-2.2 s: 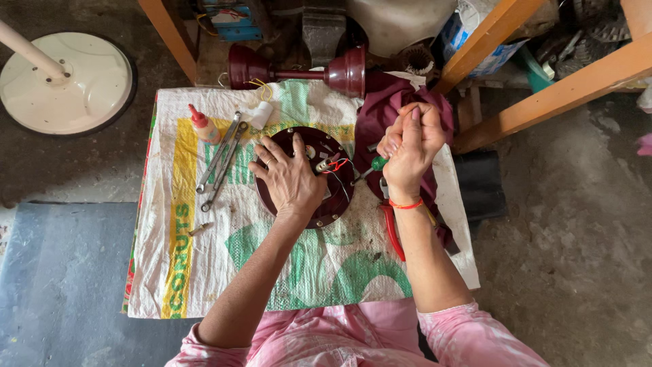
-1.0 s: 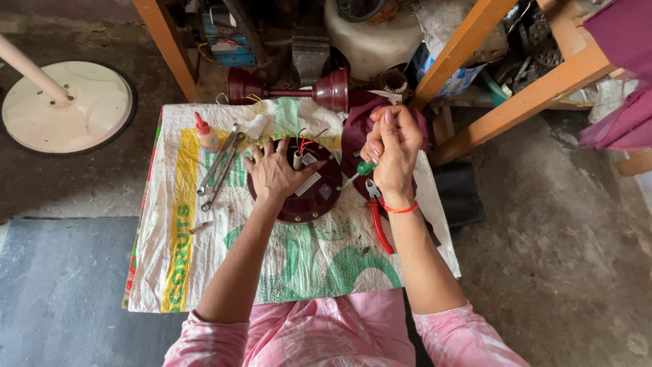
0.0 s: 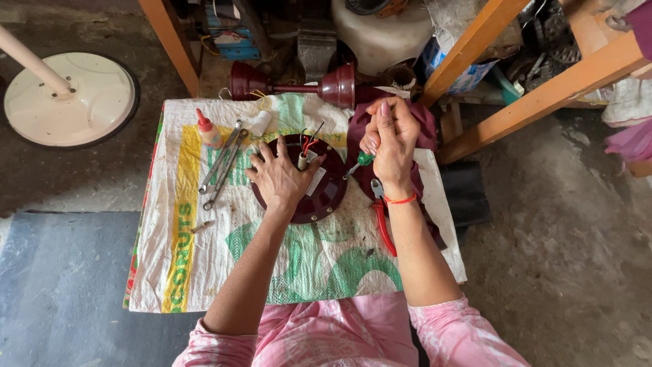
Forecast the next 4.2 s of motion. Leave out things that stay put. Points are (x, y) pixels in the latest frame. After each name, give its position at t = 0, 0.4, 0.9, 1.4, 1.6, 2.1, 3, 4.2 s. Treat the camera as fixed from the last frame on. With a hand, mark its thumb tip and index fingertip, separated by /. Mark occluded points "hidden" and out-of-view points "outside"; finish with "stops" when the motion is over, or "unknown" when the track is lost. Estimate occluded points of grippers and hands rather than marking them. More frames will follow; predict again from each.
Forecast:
left hand: (322, 161)/(275, 136) (325, 160)/(277, 136) (321, 167)/(280, 133) (322, 167)/(288, 132) (322, 166)/(292, 132) (324, 167)/(290, 136) (320, 165)/(287, 140) (298, 186)/(250, 168)
right hand: (386, 106)/(373, 117) (357, 118)/(354, 118) (365, 125)/(356, 143) (394, 111)/(381, 129) (389, 111)/(376, 128) (394, 113)/(379, 129) (405, 113)/(388, 128) (401, 111)/(388, 123)

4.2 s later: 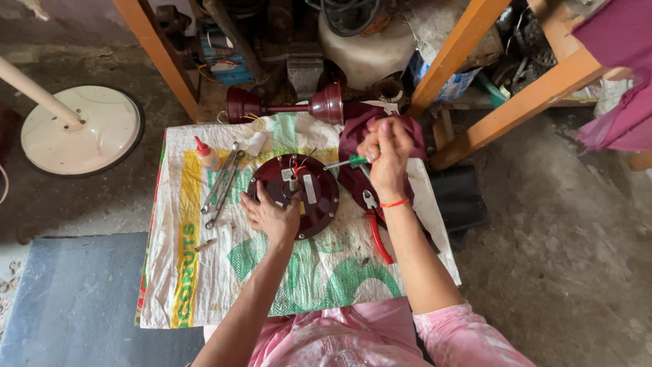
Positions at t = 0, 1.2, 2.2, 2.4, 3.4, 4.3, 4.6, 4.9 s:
green-handled screwdriver: (352, 161) (358, 186) stops
hammer with wooden handle: (366, 171) (385, 187) (392, 188) (394, 189) (391, 174) (354, 174) (348, 174) (350, 184)
left hand: (299, 196)/(253, 181) (314, 186)/(292, 163) (314, 164)/(283, 149) (308, 161)/(284, 152) unknown
right hand: (386, 122)/(376, 134) (368, 190)/(377, 178) (364, 189)/(377, 179) (364, 191)/(377, 178) (385, 164)/(380, 169) (344, 170)/(349, 180) (340, 173)/(346, 184) (340, 182)/(345, 190)

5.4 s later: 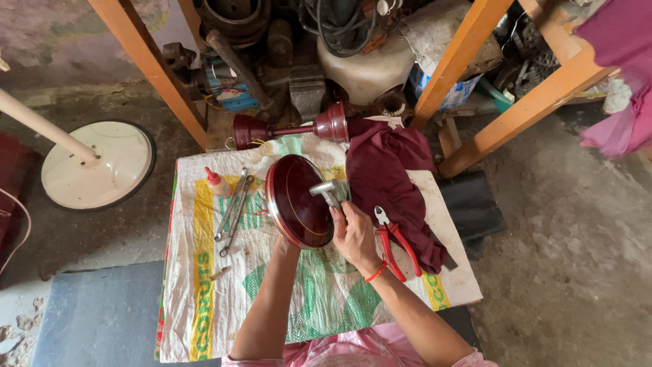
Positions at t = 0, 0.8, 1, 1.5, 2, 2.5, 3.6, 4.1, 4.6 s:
green-handled screwdriver: (352, 223) (352, 223) (352, 223) (358, 210) (349, 183) (329, 177) (284, 191) (317, 172) (312, 151)
hammer with wooden handle: (340, 214) (400, 198) (400, 204) (391, 202) stops
right hand: (333, 207)/(339, 213) (379, 181)/(387, 184) (383, 195)/(387, 190) (366, 227)/(375, 214) (369, 164)/(368, 166) (375, 138)/(365, 165) (339, 148)/(339, 168) (366, 147)/(360, 159) (366, 147)/(359, 157)

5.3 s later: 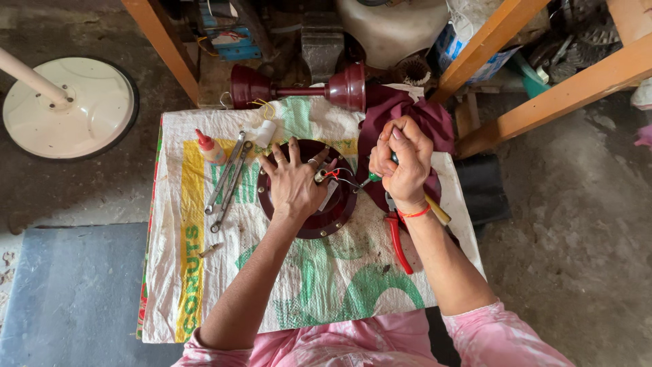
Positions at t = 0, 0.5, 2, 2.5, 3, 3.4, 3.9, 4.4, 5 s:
green-handled screwdriver: (373, 177) (376, 173) (383, 182) (380, 187) (378, 185) (380, 184) (378, 188) stops
left hand: (339, 178)/(327, 146) (340, 178)/(328, 144) (341, 181)/(309, 145) (342, 180)/(317, 148) (342, 179)/(316, 146) (339, 177)/(318, 147) (327, 186)/(302, 140) (326, 192)/(305, 139) (325, 193)/(305, 140)
right hand: (398, 129)/(386, 140) (409, 122)/(398, 133) (423, 123)/(402, 134) (415, 130)/(392, 141) (412, 129)/(388, 142) (371, 163)/(359, 164) (397, 137)/(389, 159) (401, 143)/(391, 162) (406, 145)/(390, 160)

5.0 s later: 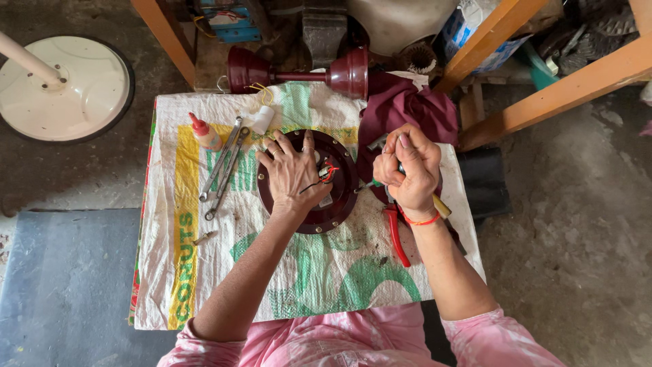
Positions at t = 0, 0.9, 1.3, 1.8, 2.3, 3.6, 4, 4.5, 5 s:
green-handled screwdriver: (375, 182) (387, 208) (433, 209) (404, 198) (382, 199) (380, 193) (386, 202) (376, 190) (380, 177)
left hand: (323, 184)/(302, 129) (332, 167)/(322, 132) (334, 164)/(285, 112) (341, 180)/(319, 135) (340, 180)/(319, 137) (341, 180)/(316, 141) (340, 182)/(320, 138) (331, 167)/(302, 131) (328, 174)/(303, 128)
right hand: (407, 135)/(391, 151) (426, 132)/(409, 147) (479, 136)/(461, 148) (447, 122)/(424, 135) (423, 125)/(397, 138) (420, 119)/(396, 135) (386, 144)/(379, 139) (387, 131)/(377, 151) (414, 132)/(397, 151)

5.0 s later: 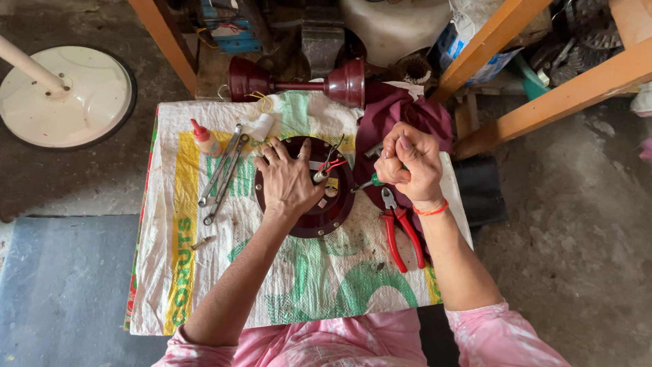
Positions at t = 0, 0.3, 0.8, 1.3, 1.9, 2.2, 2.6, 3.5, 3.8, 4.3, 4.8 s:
green-handled screwdriver: (375, 179) (373, 174) (372, 171) (371, 171) (373, 213) (390, 216) (373, 236) stops
hammer with wooden handle: (375, 152) (375, 152) (375, 152) (375, 152) (375, 152) (375, 152) (375, 152) (410, 183) (411, 183) (353, 153) (350, 155)
left hand: (326, 181)/(302, 136) (328, 178)/(302, 136) (330, 179)/(302, 137) (329, 180)/(301, 138) (328, 170)/(300, 138) (296, 182)/(260, 141) (262, 176)/(259, 166) (256, 179)/(256, 169) stops
right hand: (409, 138)/(393, 157) (407, 131)/(392, 149) (411, 127)/(394, 143) (409, 127)/(391, 142) (394, 140)/(379, 153) (377, 172)/(375, 185) (354, 212)/(366, 219) (405, 190)/(412, 175) (407, 201)/(419, 193) (356, 155)/(358, 154) (398, 144)/(420, 142)

